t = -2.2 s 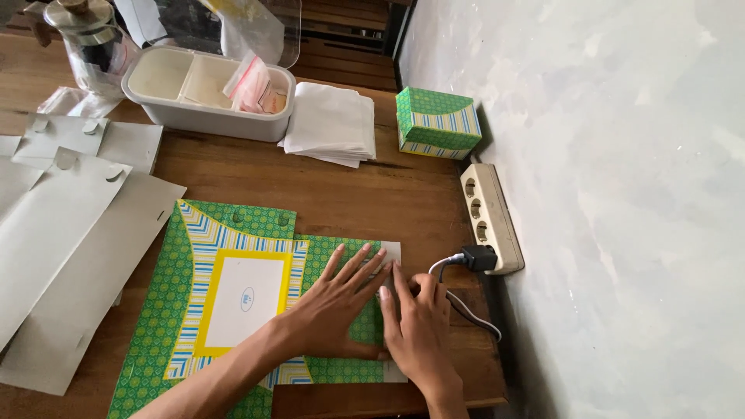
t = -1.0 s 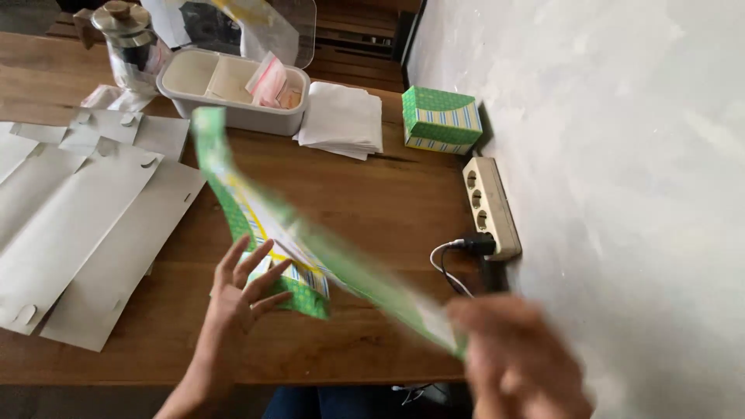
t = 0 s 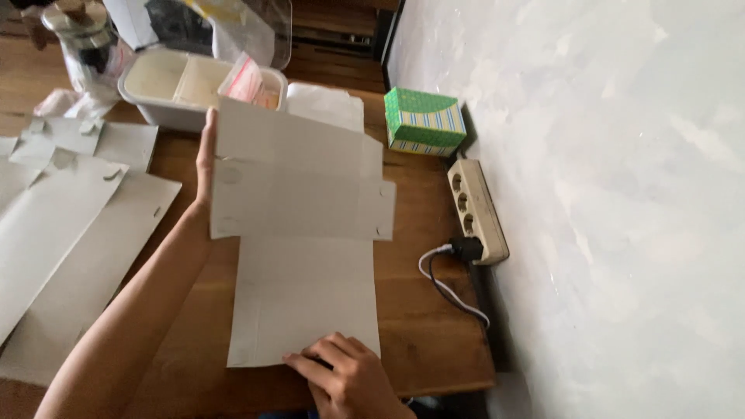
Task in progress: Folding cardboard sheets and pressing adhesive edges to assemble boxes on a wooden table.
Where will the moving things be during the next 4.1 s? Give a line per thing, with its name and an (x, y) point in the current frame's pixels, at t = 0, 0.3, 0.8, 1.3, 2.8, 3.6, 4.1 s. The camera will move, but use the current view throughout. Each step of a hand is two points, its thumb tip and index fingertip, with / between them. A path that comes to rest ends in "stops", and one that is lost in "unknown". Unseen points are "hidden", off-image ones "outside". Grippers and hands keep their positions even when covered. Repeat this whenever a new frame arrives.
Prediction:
green patterned cardboard box blank with grey inside: (305, 236) (322, 228) (306, 230) stops
left hand: (213, 111)/(269, 119) (281, 127)/(256, 143) (266, 176)/(257, 137) (319, 370)/(324, 348) (328, 371)/(331, 345) stops
right hand: (306, 363)/(285, 354) (307, 343)/(287, 336) (308, 354)/(289, 338) (371, 355)/(370, 329) (344, 342)/(374, 294) (344, 356)/(365, 297) (348, 336)/(369, 293)

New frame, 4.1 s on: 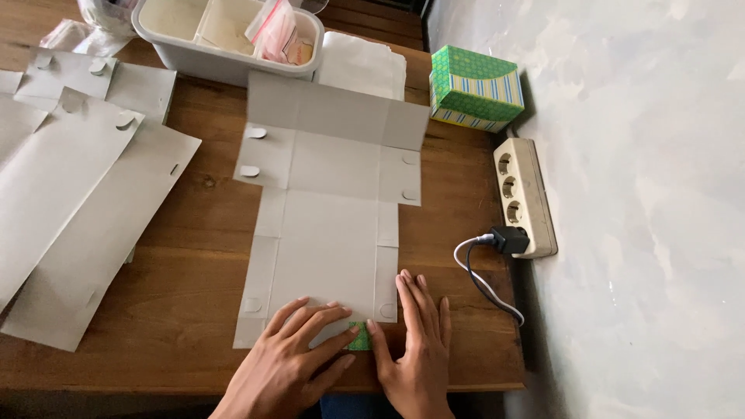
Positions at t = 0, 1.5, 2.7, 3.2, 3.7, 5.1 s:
left hand: (352, 356)/(356, 332) (352, 355)/(357, 333) (350, 354)/(358, 329) (351, 355)/(359, 332) (282, 338)/(256, 310) (306, 386)/(277, 348)
right hand: (373, 322)/(399, 278) (357, 356)/(367, 312) (354, 356)/(367, 311) (343, 374)/(365, 327) (296, 365)/(331, 310) (321, 365)/(332, 317)

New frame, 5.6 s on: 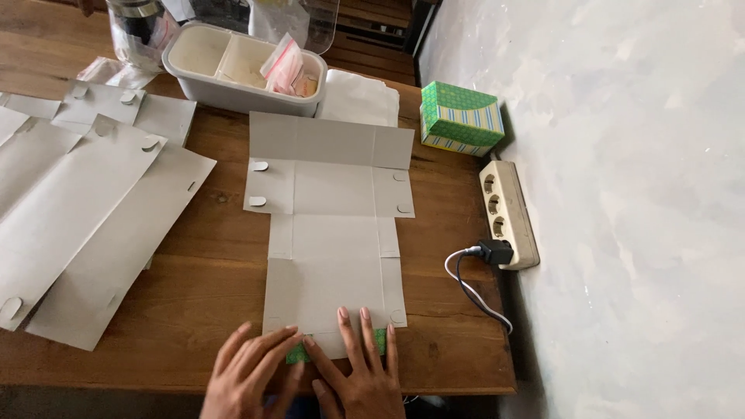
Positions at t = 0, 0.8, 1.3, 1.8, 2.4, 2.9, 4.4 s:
left hand: (301, 362)/(301, 336) (293, 343)/(292, 321) (294, 362)/(294, 322) (293, 333)/(293, 321) (292, 348)/(296, 315) (291, 357)/(298, 315) (328, 381)/(289, 323)

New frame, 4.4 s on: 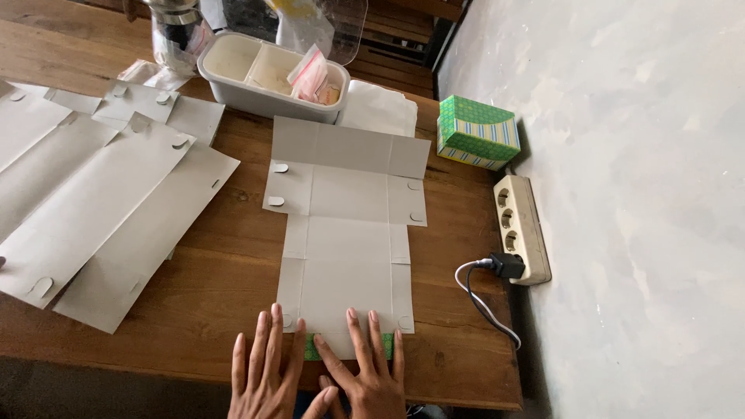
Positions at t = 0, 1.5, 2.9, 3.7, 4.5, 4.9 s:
left hand: (335, 382)/(301, 322) (329, 390)/(304, 333) (329, 377)/(303, 322) (317, 392)/(301, 330) (287, 350)/(305, 302) (302, 319)/(299, 295)
right hand: (327, 374)/(316, 336) (328, 371)/(316, 334) (323, 372)/(321, 331) (326, 375)/(320, 335) (415, 348)/(411, 340) (405, 327)/(419, 341)

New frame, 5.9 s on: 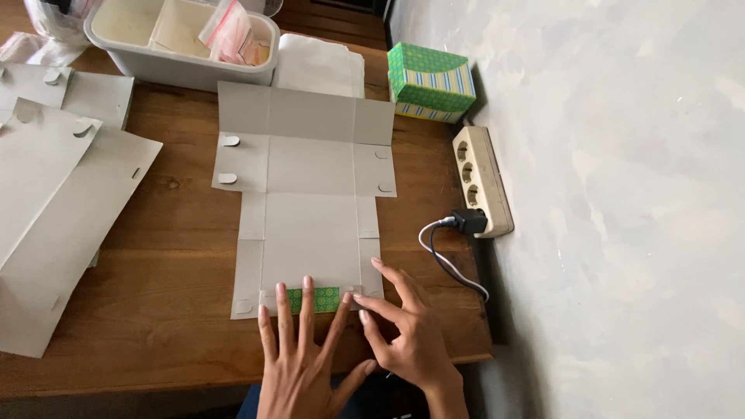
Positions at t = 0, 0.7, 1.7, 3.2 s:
left hand: (378, 364)/(350, 293) (358, 353)/(351, 295) (365, 358)/(350, 297) (372, 359)/(350, 294)
right hand: (366, 313)/(352, 297) (349, 333)/(358, 288) (354, 339)/(361, 294) (354, 323)/(359, 281)

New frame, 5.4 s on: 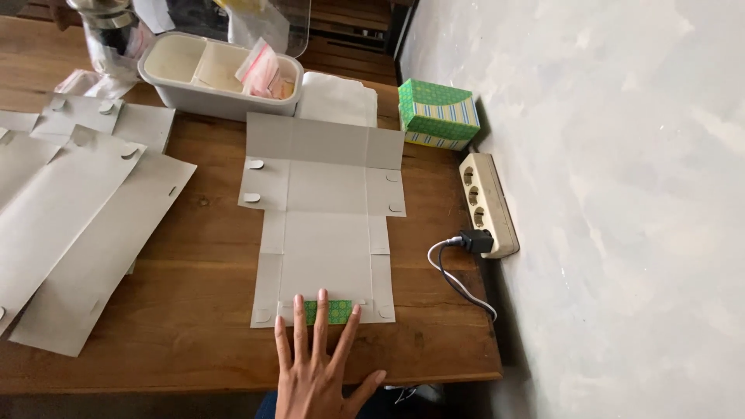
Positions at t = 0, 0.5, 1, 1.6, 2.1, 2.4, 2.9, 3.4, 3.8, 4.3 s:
left hand: (387, 371)/(357, 304) (389, 367)/(359, 300) (389, 369)/(359, 303) (369, 350)/(363, 305) (360, 344)/(364, 305) (322, 356)/(333, 307) (302, 374)/(295, 317) (281, 331)/(280, 294) (285, 305)/(273, 267) (284, 312)/(285, 276)

